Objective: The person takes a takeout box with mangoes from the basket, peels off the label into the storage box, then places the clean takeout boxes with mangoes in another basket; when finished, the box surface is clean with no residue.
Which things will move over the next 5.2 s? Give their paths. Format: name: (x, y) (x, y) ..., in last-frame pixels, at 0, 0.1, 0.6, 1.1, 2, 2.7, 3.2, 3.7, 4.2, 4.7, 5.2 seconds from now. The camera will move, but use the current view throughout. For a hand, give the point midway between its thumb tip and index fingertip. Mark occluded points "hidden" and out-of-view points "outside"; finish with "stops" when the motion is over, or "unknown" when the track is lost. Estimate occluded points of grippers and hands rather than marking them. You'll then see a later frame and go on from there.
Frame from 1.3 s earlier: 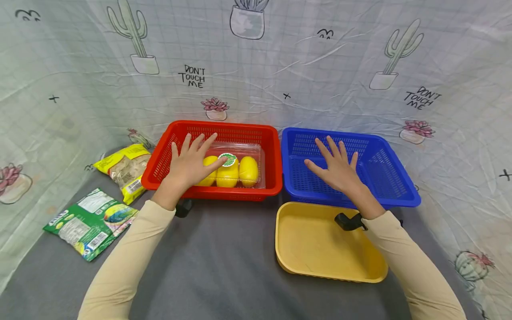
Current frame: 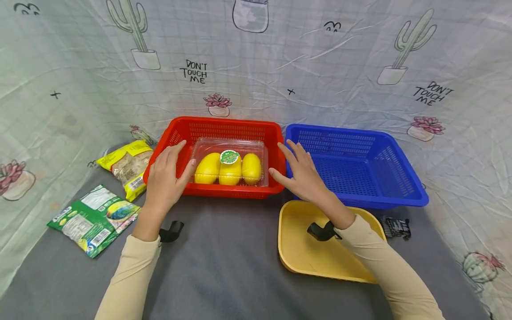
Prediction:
clear plastic box of mangoes: (229, 164) (229, 164) (229, 164) (229, 164) (223, 163) (221, 162) (222, 162) (221, 157) (221, 152) (217, 150) (212, 154)
round green and white label sticker: (229, 157) (229, 157) (229, 157) (229, 157) (224, 157) (220, 155) (222, 154) (224, 147) (225, 141) (222, 138) (217, 144)
left hand: (188, 153) (182, 155) (152, 154) (150, 163) (155, 167) (155, 167) (156, 166) (156, 166) (153, 154) (163, 153) (165, 161)
right hand: (274, 157) (271, 156) (260, 159) (250, 158) (246, 161) (247, 155) (250, 153) (254, 151) (257, 147) (258, 145) (257, 150)

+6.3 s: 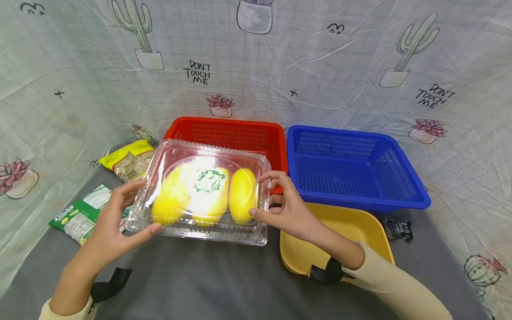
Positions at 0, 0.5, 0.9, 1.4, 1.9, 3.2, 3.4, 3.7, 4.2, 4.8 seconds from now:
clear plastic box of mangoes: (202, 193) (200, 216) (200, 231) (206, 240) (205, 234) stops
round green and white label sticker: (210, 181) (208, 207) (208, 222) (209, 232) (209, 224) (210, 219) stops
left hand: (149, 206) (145, 234) (145, 250) (153, 258) (155, 247) (158, 234) (158, 223) (163, 212) (174, 210) (176, 213)
right hand: (254, 196) (254, 223) (254, 233) (253, 238) (249, 230) (249, 223) (245, 218) (239, 215) (228, 217) (219, 219)

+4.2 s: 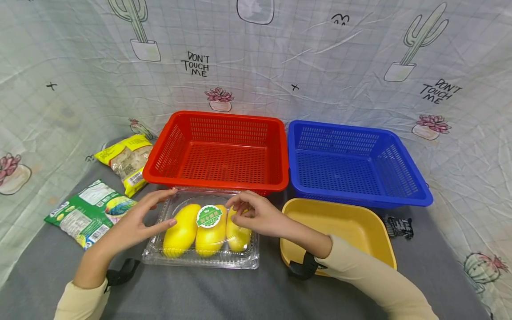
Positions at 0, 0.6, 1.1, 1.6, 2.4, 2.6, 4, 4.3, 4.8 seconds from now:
round green and white label sticker: (209, 217) (209, 217) (209, 218) (208, 218) (208, 219) (208, 218) (210, 211) (214, 213) (225, 222)
right hand: (227, 214) (219, 216) (212, 215) (209, 214) (210, 217) (211, 215) (216, 210) (220, 212) (232, 219)

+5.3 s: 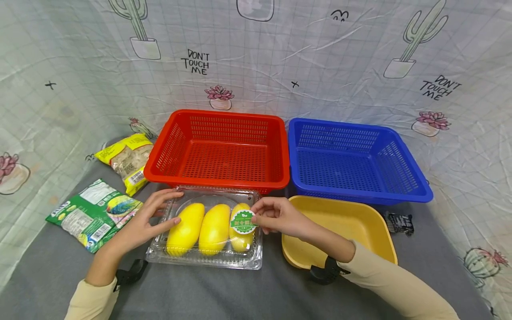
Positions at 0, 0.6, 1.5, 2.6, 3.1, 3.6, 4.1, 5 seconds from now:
round green and white label sticker: (244, 222) (270, 223) (304, 229) (314, 235) stops
right hand: (250, 220) (276, 221) (308, 225) (322, 230) (327, 225) (337, 217) (361, 205) (395, 196)

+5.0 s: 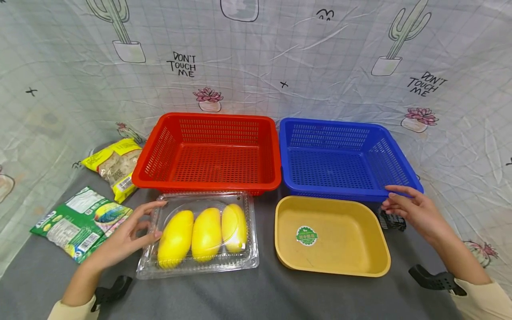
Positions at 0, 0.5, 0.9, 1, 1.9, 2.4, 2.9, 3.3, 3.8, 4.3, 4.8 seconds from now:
clear plastic box of mangoes: (199, 234) (194, 241) (196, 242) (199, 243) (219, 229) (233, 221) (246, 208) (253, 198) (266, 189) (278, 182) (288, 171)
left hand: (160, 217) (155, 223) (154, 222) (156, 222) (174, 206) (185, 195) (196, 184) (204, 179) (217, 174) (231, 168) (241, 158)

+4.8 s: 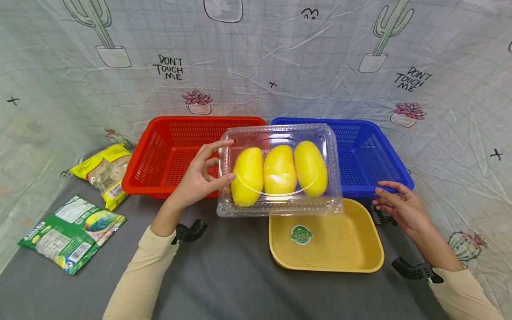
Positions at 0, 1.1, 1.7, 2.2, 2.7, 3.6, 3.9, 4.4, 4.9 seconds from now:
clear plastic box of mangoes: (279, 172) (304, 153) (322, 151) (329, 148) (331, 149) (328, 152) (329, 154) (327, 157) (331, 160)
left hand: (232, 160) (258, 146) (277, 142) (288, 138) (293, 139) (301, 139) (303, 140) (305, 141) (302, 144)

